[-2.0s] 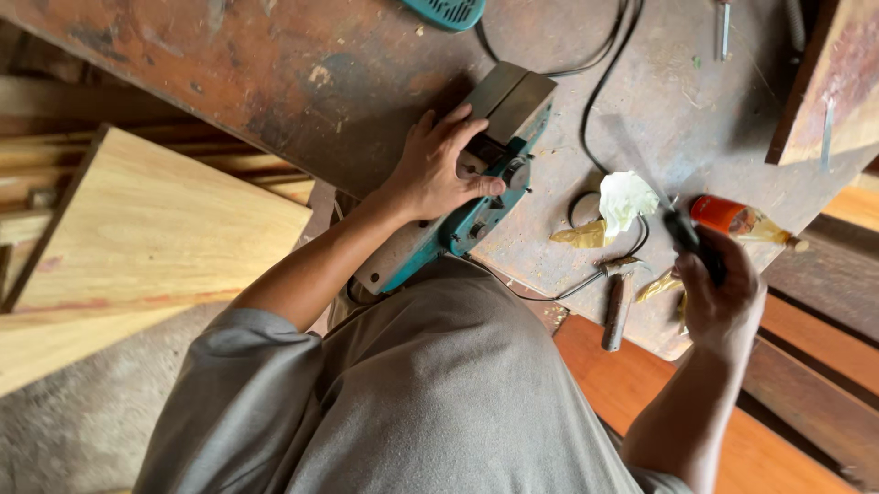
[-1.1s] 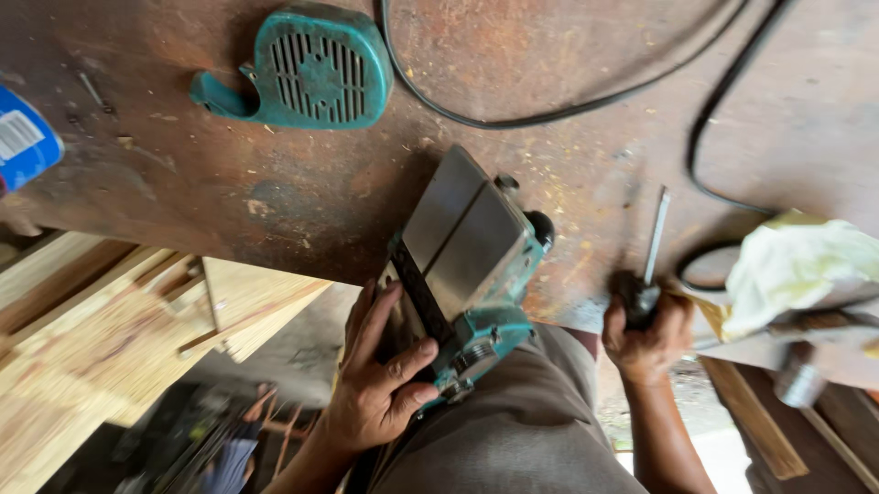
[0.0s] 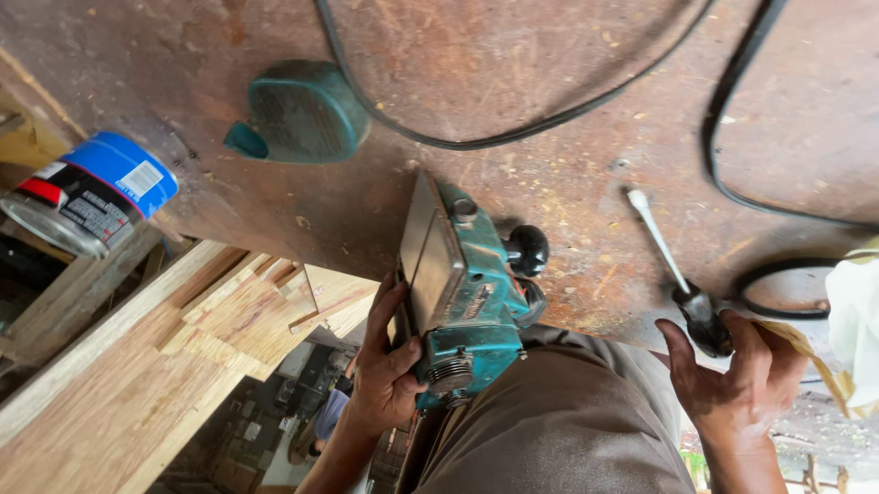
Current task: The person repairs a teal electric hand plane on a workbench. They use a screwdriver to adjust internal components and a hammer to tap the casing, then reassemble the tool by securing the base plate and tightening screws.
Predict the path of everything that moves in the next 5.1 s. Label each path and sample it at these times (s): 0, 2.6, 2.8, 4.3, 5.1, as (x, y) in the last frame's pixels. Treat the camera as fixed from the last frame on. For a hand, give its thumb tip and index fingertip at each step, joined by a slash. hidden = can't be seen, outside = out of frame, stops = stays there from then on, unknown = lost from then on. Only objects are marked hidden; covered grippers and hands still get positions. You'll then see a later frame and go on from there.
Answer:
teal electric hand planer: (464, 302) (453, 334) (410, 325) (431, 335) (433, 328)
black-handled screwdriver: (681, 279) (649, 333) stops
claw hammer with wooden handle: hidden hidden hidden (424, 315) (462, 265)
left hand: (416, 383)/(421, 342) (472, 353)/(408, 386) (451, 347)/(389, 362) (455, 344)/(436, 348) (457, 339)/(443, 342)

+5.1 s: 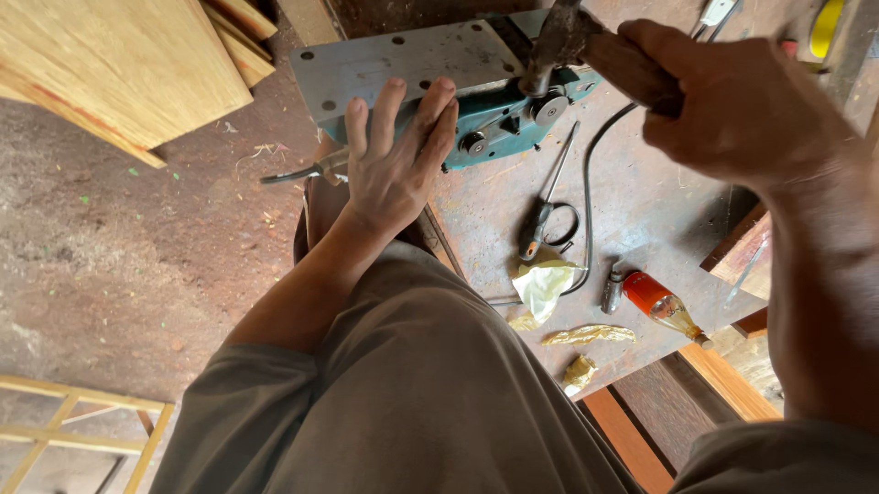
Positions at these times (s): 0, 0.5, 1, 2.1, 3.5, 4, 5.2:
teal electric hand planer: (442, 91) (444, 79) (448, 84) (458, 72) (494, 76) (501, 57) (490, 26)
claw hammer with wooden handle: (611, 58) (657, 35) (673, 31) (616, 58) (637, 189) (606, 154) (606, 154)
left hand: (442, 121)/(451, 109) (449, 150)/(453, 104) (424, 129)/(451, 106) (452, 112)/(469, 96) (466, 169)/(480, 92) (456, 137)/(488, 85) (457, 124)/(491, 68)
right hand: (661, 107)/(634, 26) (698, 98)/(694, 15) (698, 115)/(693, 30) (669, 91)/(647, 38) (622, 196)/(640, 189) (554, 102)/(591, 79) (592, 80)/(575, 108)

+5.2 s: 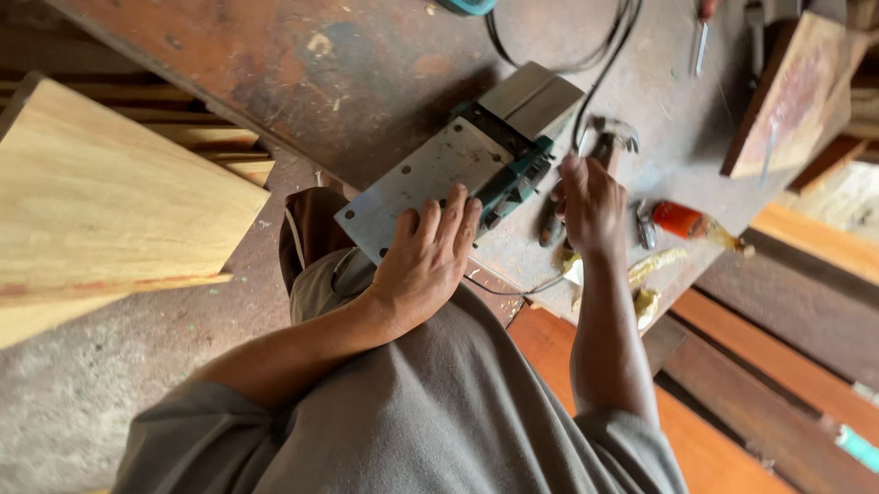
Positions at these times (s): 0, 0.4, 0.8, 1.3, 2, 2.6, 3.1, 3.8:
teal electric hand planer: (460, 165) (465, 162) (464, 161) (464, 162) (476, 165) (463, 169) (468, 185) (469, 174)
black-handled screwdriver: (555, 220) (555, 220) (555, 220) (555, 220) (555, 220) (635, 262) (643, 288) (635, 282)
left hand: (459, 243)/(471, 196) (455, 239)/(472, 193) (455, 236)/(474, 193) (452, 235)/(470, 192) (463, 258)/(471, 182) (507, 193)/(530, 133) (504, 200)/(532, 153) (504, 197)/(533, 149)
right hand: (560, 160)/(556, 177) (543, 167)/(555, 180) (552, 158)/(554, 180) (532, 161)/(549, 178) (579, 229)/(590, 225) (635, 301)/(654, 286) (649, 316)/(667, 302) (642, 314)/(655, 302)

